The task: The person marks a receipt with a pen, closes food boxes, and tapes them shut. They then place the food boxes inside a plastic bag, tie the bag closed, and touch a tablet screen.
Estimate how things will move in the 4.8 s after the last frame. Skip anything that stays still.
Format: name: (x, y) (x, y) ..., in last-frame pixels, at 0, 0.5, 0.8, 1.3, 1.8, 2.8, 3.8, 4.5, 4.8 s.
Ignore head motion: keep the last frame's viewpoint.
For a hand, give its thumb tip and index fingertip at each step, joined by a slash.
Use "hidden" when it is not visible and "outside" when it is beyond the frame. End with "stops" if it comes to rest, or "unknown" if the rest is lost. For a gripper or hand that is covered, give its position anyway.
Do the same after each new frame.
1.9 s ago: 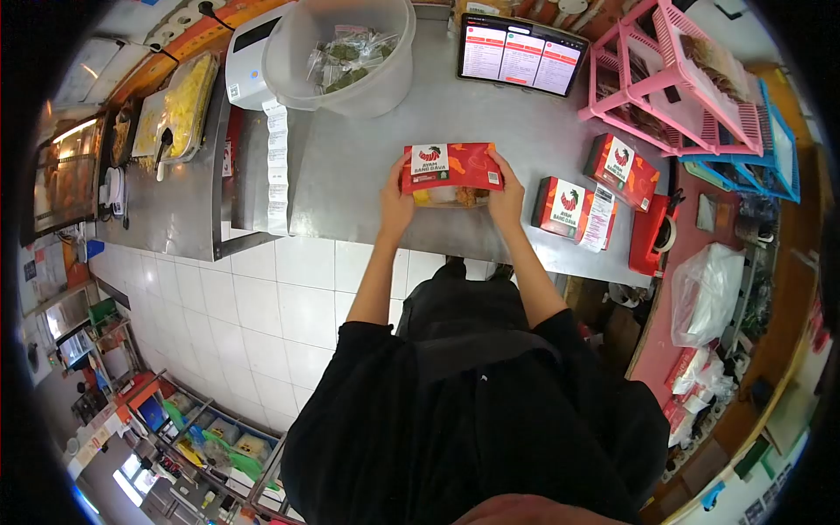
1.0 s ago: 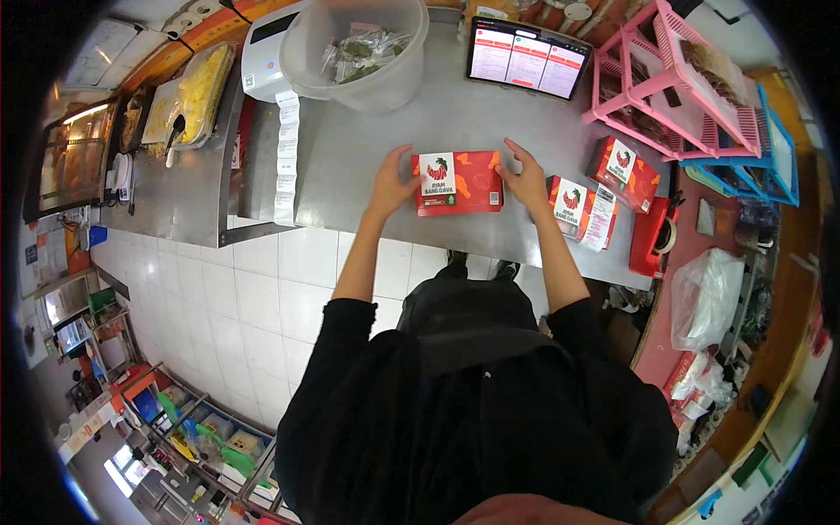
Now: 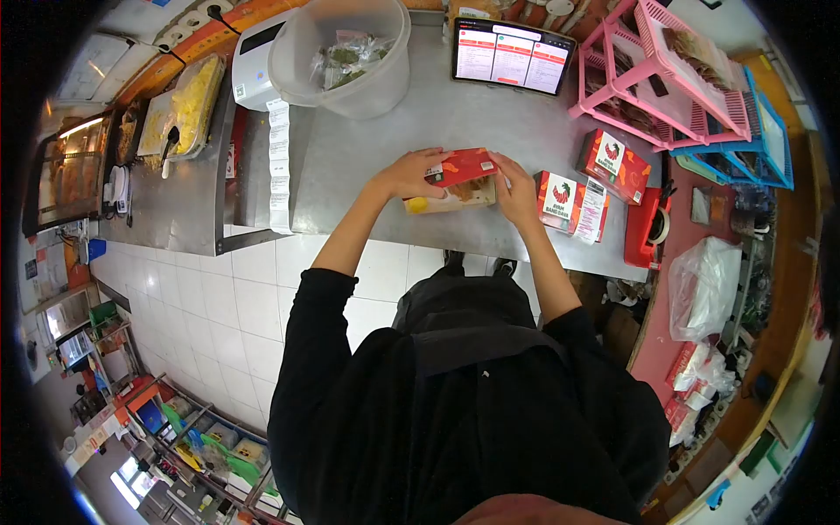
red food box: (450, 180) (452, 183) (452, 182) (450, 184) (449, 185) (450, 180) (480, 186) stops
left hand: (441, 190)/(450, 149) (410, 181)/(403, 179) (410, 181)/(406, 179) (412, 182)/(404, 171) (413, 182)/(405, 171) (429, 204)/(441, 151) (489, 216)/(492, 190) (480, 218)/(495, 199) (481, 216)/(493, 197)
right hand: (490, 172)/(491, 146) (497, 176)/(492, 151) (499, 173)/(492, 146) (484, 159)/(485, 159) (484, 159)/(486, 156) (473, 208)/(455, 160) (652, 281)/(650, 281) (490, 216)/(491, 216) (500, 220)/(507, 216)

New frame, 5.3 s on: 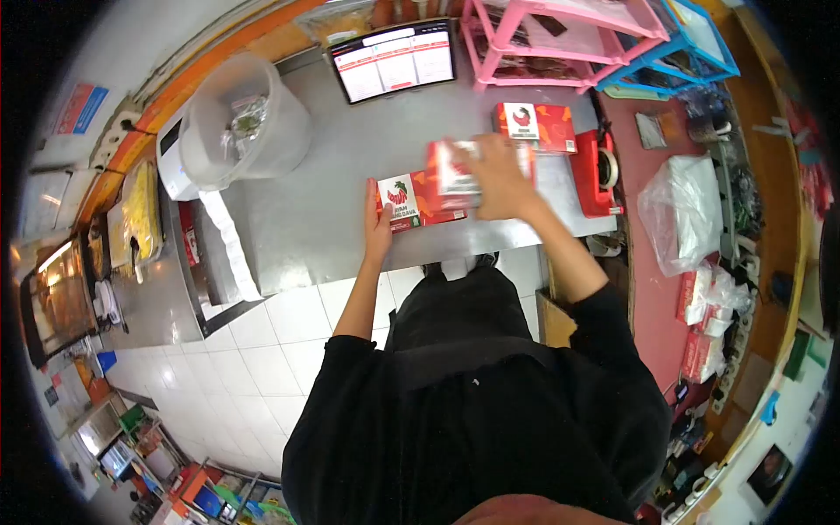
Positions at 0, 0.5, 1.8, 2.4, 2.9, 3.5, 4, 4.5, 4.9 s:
red food box: (419, 201) hidden (440, 205) stops
red food box with receipt: (479, 171) (447, 187) (435, 181) stops
red food box: (535, 127) (531, 134) (438, 201) stops
clear plastic carrier bag: hidden hidden (692, 205) (714, 216) (728, 235) (725, 239) (693, 220) (696, 176) (696, 273)
left hand: (387, 199)/(371, 177) (433, 223)/(446, 146) (651, 219)/(657, 165) (688, 217)/(693, 211) (699, 225)/(706, 217) (704, 222)/(703, 215) (670, 227)/(673, 219) (785, 131)/(774, 113) (674, 183)/(663, 174)
right hand: (480, 203)/(448, 139) (545, 149)/(520, 97) (695, 205)/(693, 200) (732, 240)/(733, 236) (745, 248)/(746, 244) (736, 253)/(740, 247) (695, 233)/(696, 229) (696, 227)/(698, 222) (721, 304)/(731, 249)

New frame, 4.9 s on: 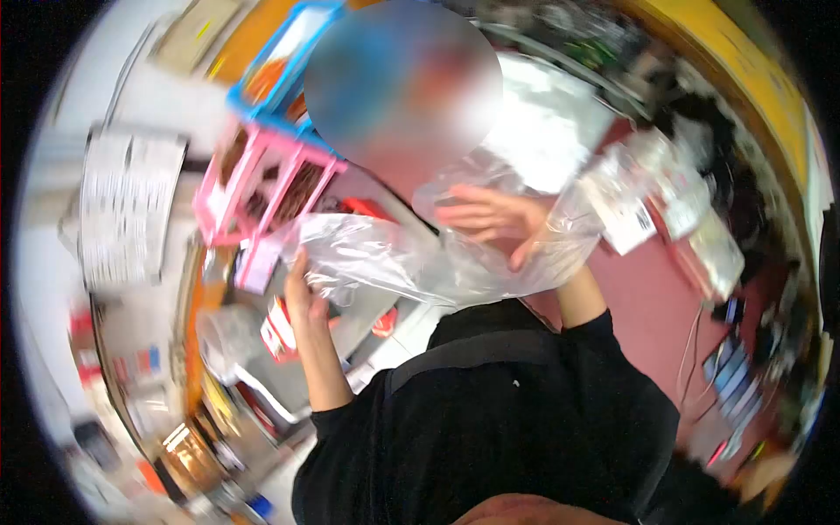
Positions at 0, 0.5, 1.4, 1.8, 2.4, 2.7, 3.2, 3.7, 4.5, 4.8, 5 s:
clear plastic carrier bag: (427, 259) (325, 346) (310, 414) (318, 410) (325, 410) (315, 407) (320, 417) (308, 416) (324, 405) (306, 411) (293, 426)
left hand: (298, 246)/(306, 240) (276, 377)/(283, 372) (300, 426)/(298, 426) (325, 422)/(317, 415) (312, 412)/(314, 408) (305, 419)/(306, 414) (316, 415)/(313, 426) (301, 427)/(293, 431) (306, 411)/(310, 404) (285, 420)/(284, 430) (288, 421)/(275, 428)
right hand: (501, 254)/(458, 174) (349, 305)/(345, 308) (304, 418)/(312, 419) (309, 424)/(317, 423) (307, 406)/(315, 403) (319, 395)/(319, 392) (307, 401)/(301, 394) (311, 388)/(308, 385) (327, 396)/(316, 382) (325, 368)/(310, 360) (292, 401)/(271, 398)

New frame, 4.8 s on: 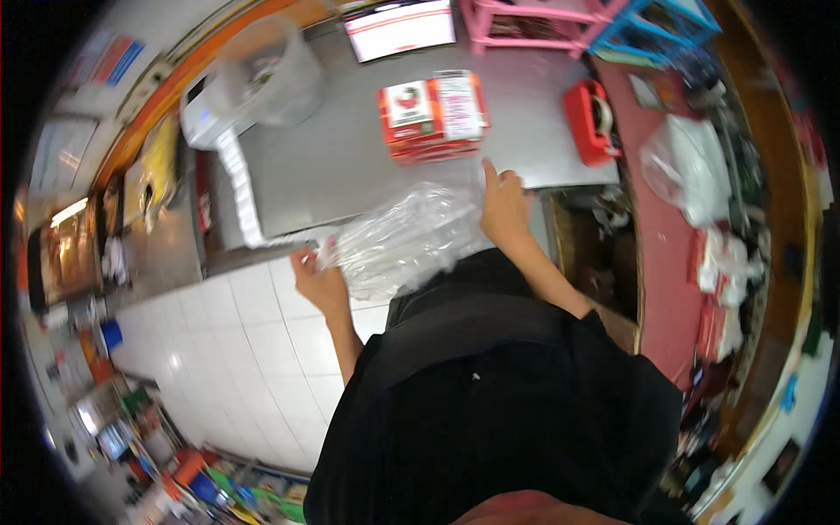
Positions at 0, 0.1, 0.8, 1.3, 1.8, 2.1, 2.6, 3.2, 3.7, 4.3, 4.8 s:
red food box with receipt: (432, 108) (432, 108) (432, 108) (432, 108) (432, 108) (432, 108) (432, 108) (432, 108) (432, 108) (432, 113) (359, 7)
clear plastic carrier bag: (400, 239) (384, 253) (331, 187) (306, 154) (358, 91) (378, 84) (390, 80) (408, 89) (404, 89) (391, 91) (396, 102)
left hand: (332, 235)/(313, 253) (362, 239)/(315, 240) (332, 328)/(346, 297) (266, 246)/(264, 223) (330, 140)/(301, 117) (354, 102)/(329, 91) (360, 116)/(362, 98) (356, 110)/(377, 85) (377, 104)/(394, 76) (381, 137)/(389, 143) (311, 46)/(337, 43)
right hand: (486, 197)/(480, 173) (421, 210)/(401, 181) (363, 49)/(381, 1) (331, 35)/(336, 24) (413, 58)/(401, 36) (422, 65)/(419, 44) (418, 57)/(415, 47) (445, 73)/(421, 60) (432, 82)/(414, 67) (491, 95)/(463, 110) outside/(408, 10)

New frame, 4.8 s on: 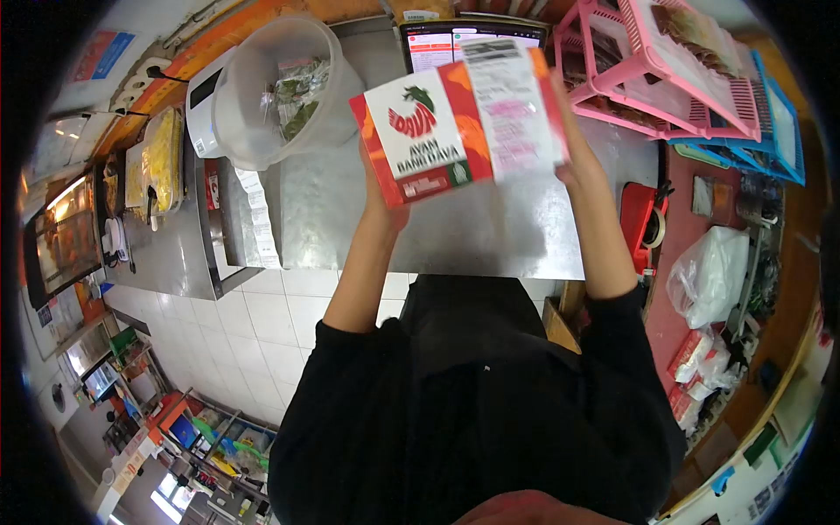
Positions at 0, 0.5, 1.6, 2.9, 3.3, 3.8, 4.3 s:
red food box with receipt: (459, 125) (455, 128) (455, 138) (455, 138) (455, 138) (455, 138) (460, 151)
clear plastic carrier bag: (452, 159) (456, 177) (456, 142) (452, 122) (451, 117) (456, 139) (458, 160)
left hand: (365, 124)/(400, 107) (412, 164)/(408, 162) (392, 118)/(384, 106) (411, 123)/(406, 116) (402, 116)/(414, 103) (376, 136)/(378, 110) (395, 161)/(370, 143)
right hand: (554, 71)/(507, 78) (507, 144)/(503, 125) (509, 115)/(497, 103) (484, 108)/(486, 106) (486, 92)/(497, 98) (535, 126)/(539, 104) (526, 168)/(551, 135)

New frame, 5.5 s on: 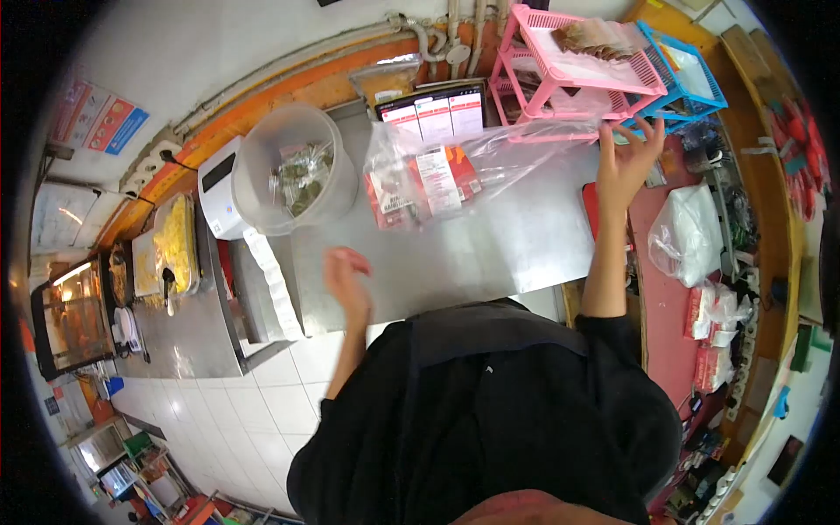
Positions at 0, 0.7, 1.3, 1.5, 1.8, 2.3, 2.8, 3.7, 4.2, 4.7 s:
red food box with receipt: (423, 184) (429, 175) (505, 214) (505, 214) (505, 214) (505, 214) (505, 214) (505, 214) hidden hidden
clear plastic carrier bag: (446, 173) (435, 166) (521, 220) stops
clear bag of plastic spoons: hidden hidden (746, 263) (746, 263) (746, 263) (735, 266) (734, 259) (731, 237) (690, 172) (601, 191)
left hand: (339, 251)/(353, 251) (400, 178)/(410, 159) unknown
right hand: (603, 121)/(650, 109) (478, 150)/(486, 134) unknown

